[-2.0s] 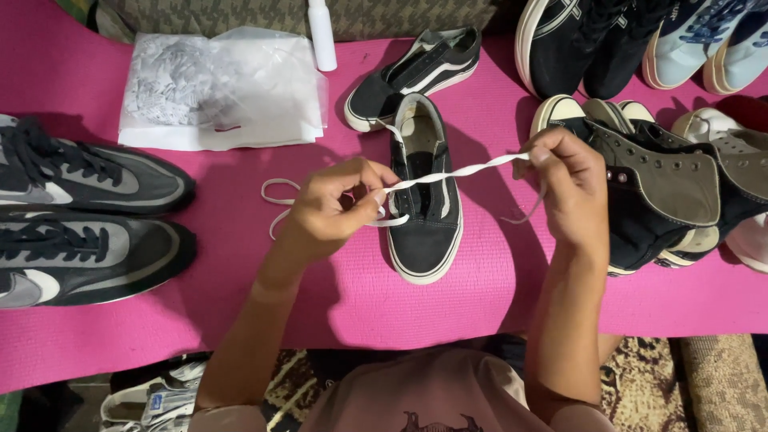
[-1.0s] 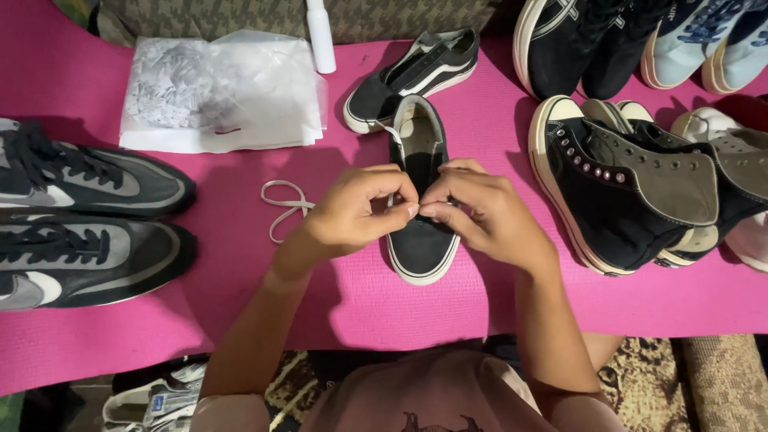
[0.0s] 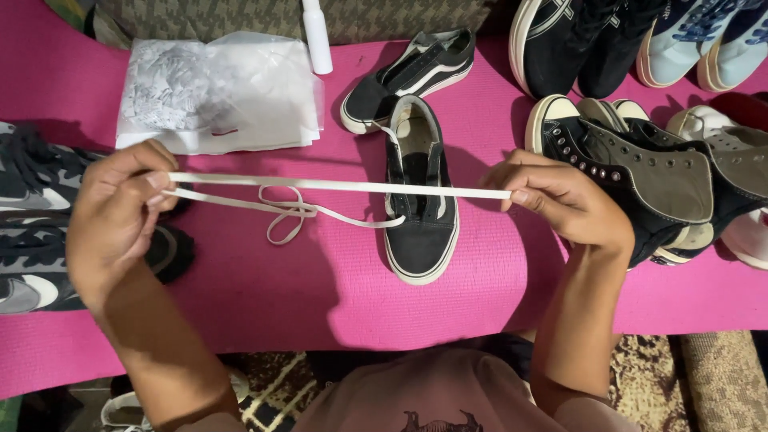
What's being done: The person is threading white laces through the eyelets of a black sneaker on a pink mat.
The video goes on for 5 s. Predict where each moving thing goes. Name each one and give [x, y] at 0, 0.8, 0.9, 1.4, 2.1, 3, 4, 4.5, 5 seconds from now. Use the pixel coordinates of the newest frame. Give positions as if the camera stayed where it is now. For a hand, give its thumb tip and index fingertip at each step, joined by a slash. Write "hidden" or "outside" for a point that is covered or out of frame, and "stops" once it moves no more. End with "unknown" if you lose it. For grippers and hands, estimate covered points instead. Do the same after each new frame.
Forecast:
white shoelace: [336, 186] [430, 231] [423, 229] [326, 206] [324, 206] [321, 206] [320, 207] [321, 206] [408, 223]
left hand: [172, 181]/[170, 190] [426, 229]/[427, 236] [419, 217]/[422, 223] [415, 212]/[419, 215] [418, 214]/[423, 215] [421, 213]/[423, 212] [418, 210]/[415, 213] [417, 211]/[418, 212] [396, 196]/[402, 190]
right hand: [509, 195]/[497, 216] [447, 229]/[435, 231] [450, 228]/[438, 231] [449, 226]/[439, 231] [446, 224]/[438, 229] [448, 217]/[434, 221] [450, 214]/[438, 216] [456, 211]/[438, 208] [460, 209]/[433, 207]

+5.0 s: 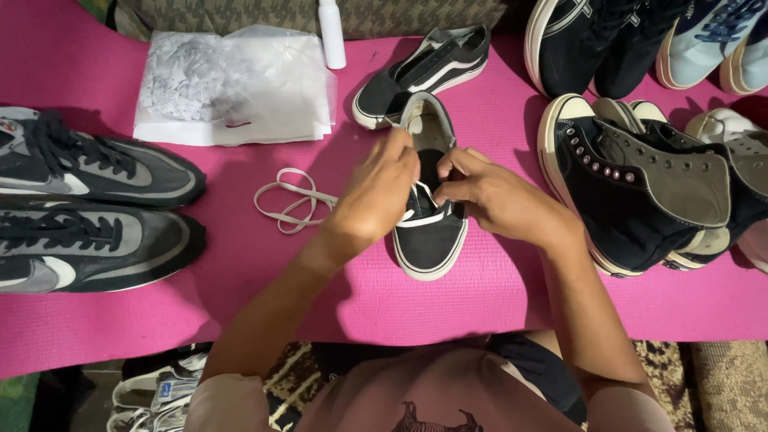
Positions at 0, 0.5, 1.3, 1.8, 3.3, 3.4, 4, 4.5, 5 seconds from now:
white shoelace: [414, 220] [417, 219] [376, 222] [378, 223] [403, 207] stops
left hand: [404, 193]/[409, 187] [410, 165]/[409, 163] [455, 279]/[461, 268] [360, 46]/[372, 46] [425, 93]/[420, 74] [425, 93]/[419, 73] [424, 87]/[425, 60] [426, 88]/[429, 78] [422, 81]/[424, 71]
right hand: [466, 207]/[439, 205] [419, 186]/[424, 176] [449, 97]/[454, 117] [472, 91]/[458, 87] [425, 96]/[434, 76] [424, 96]/[432, 74] [421, 94]/[442, 68] [418, 95]/[436, 76] [415, 100]/[413, 104]

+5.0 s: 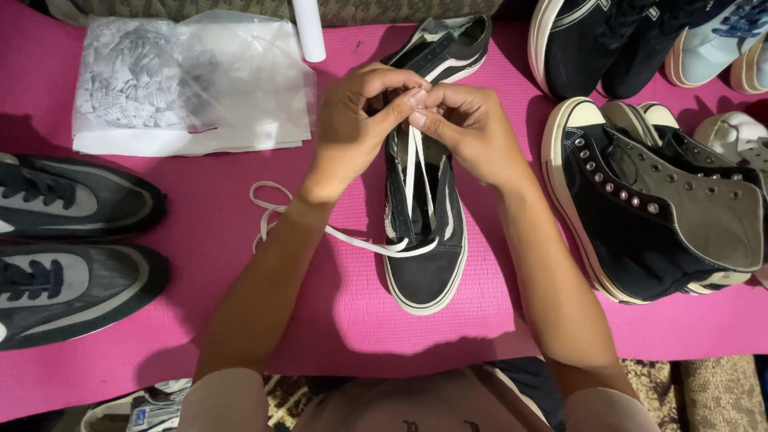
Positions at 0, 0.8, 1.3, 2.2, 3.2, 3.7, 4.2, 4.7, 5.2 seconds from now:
black low-top sneaker with white stripe: [425, 206] [425, 206] [424, 213] [419, 232] [424, 237] [436, 243] [426, 249] [422, 240] [424, 237]
white shoelace: [398, 246] [396, 252] [385, 252] [368, 240] [375, 247] [446, 208] [381, 241] [365, 247] [424, 220]
left hand: [419, 95]/[422, 83] [424, 126]/[422, 114] [397, 280]/[387, 241] [278, 191]/[274, 179] [382, 289]/[336, 243] [424, 238]/[428, 221] [388, 232]/[383, 239] [391, 282]/[342, 239] [384, 280]/[343, 247]
right hand: [410, 116]/[408, 120] [404, 135]/[396, 122] [406, 139]/[409, 133] [482, 175]/[491, 177] [624, 77]/[618, 100] [548, 81]/[560, 89] [391, 230]/[392, 238] [415, 219]/[426, 221] [613, 120]/[614, 131]

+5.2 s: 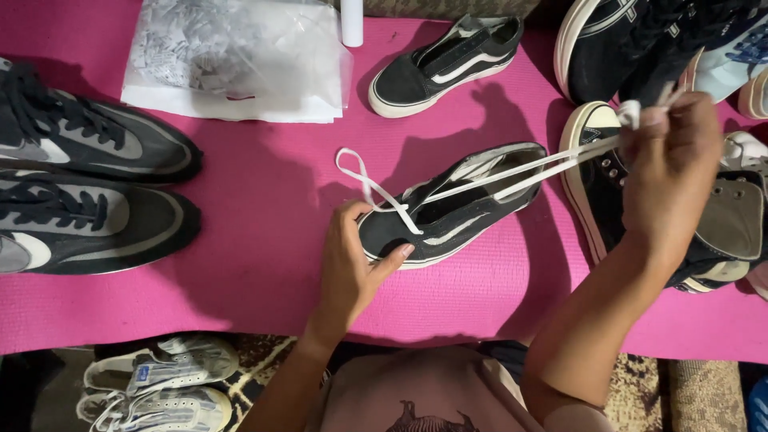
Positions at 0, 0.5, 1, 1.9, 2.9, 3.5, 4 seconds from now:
white shoelace: [450, 192] [515, 163] [418, 190] [489, 175] [501, 166] [431, 205] [452, 195]
left hand: [408, 244]/[372, 209] [477, 208]/[475, 155] [416, 197]/[414, 197] [399, 238]/[373, 211] [438, 203]/[431, 217] [425, 247]/[406, 185] [420, 244]/[404, 186]
right hand: [637, 106]/[637, 118] [653, 71]/[652, 59] [442, 173]/[442, 171] [598, 119]/[593, 125] [614, 77]/[605, 80] [428, 187]/[434, 183] [456, 181]/[455, 176]

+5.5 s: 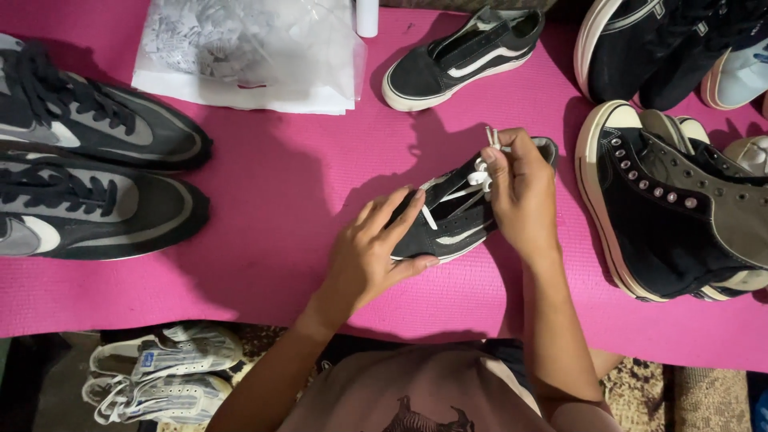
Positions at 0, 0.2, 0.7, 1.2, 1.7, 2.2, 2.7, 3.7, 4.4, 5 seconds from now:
black low-top sneaker with white stripe: [463, 206] [462, 206] [486, 172] [484, 174] [478, 186] [478, 186] [478, 186] [480, 180] [475, 186] [475, 186]
white shoelace: [475, 180] [475, 178] [478, 154] [453, 260] [431, 223] [362, 208] [368, 216] [458, 210] [434, 219] [460, 211]
left hand: [437, 261]/[425, 195] [440, 258]/[425, 194] [483, 261]/[479, 220] [476, 245]/[483, 208] [457, 250]/[457, 248] [380, 228]/[398, 225] [345, 199]/[336, 193] [471, 197]/[477, 195] [456, 187]/[463, 186] [459, 196]/[461, 183]
right hand: [488, 149]/[484, 148] [491, 144]/[486, 142] [470, 132]/[475, 126] [446, 244]/[453, 247] [410, 206]/[412, 205] [458, 226]/[449, 204] [499, 202]/[489, 193] [485, 191]/[483, 191] [464, 239]/[466, 237] [476, 220]/[484, 208]

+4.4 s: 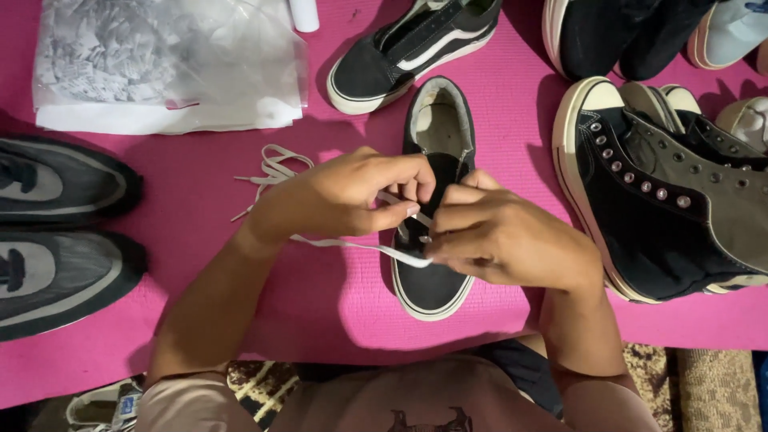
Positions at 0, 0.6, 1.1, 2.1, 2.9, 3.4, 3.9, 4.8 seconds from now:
white shoelace: [390, 248] [417, 239] [429, 240] [438, 239] [439, 240] [442, 240] [434, 244] [450, 241]
left hand: [410, 210]/[419, 207] [412, 224]/[414, 207] [419, 230]/[424, 211] [426, 233]/[425, 216] [429, 232]/[429, 218] [430, 235]/[432, 220] [429, 236]/[430, 221] [422, 213]/[437, 195]
right hand: [428, 267]/[430, 264] [438, 246]/[445, 231] [454, 256]/[467, 230] [489, 246]/[496, 235] [470, 258]/[477, 239] [478, 259]/[485, 240] [460, 250]/[481, 238] [451, 241]/[449, 227]

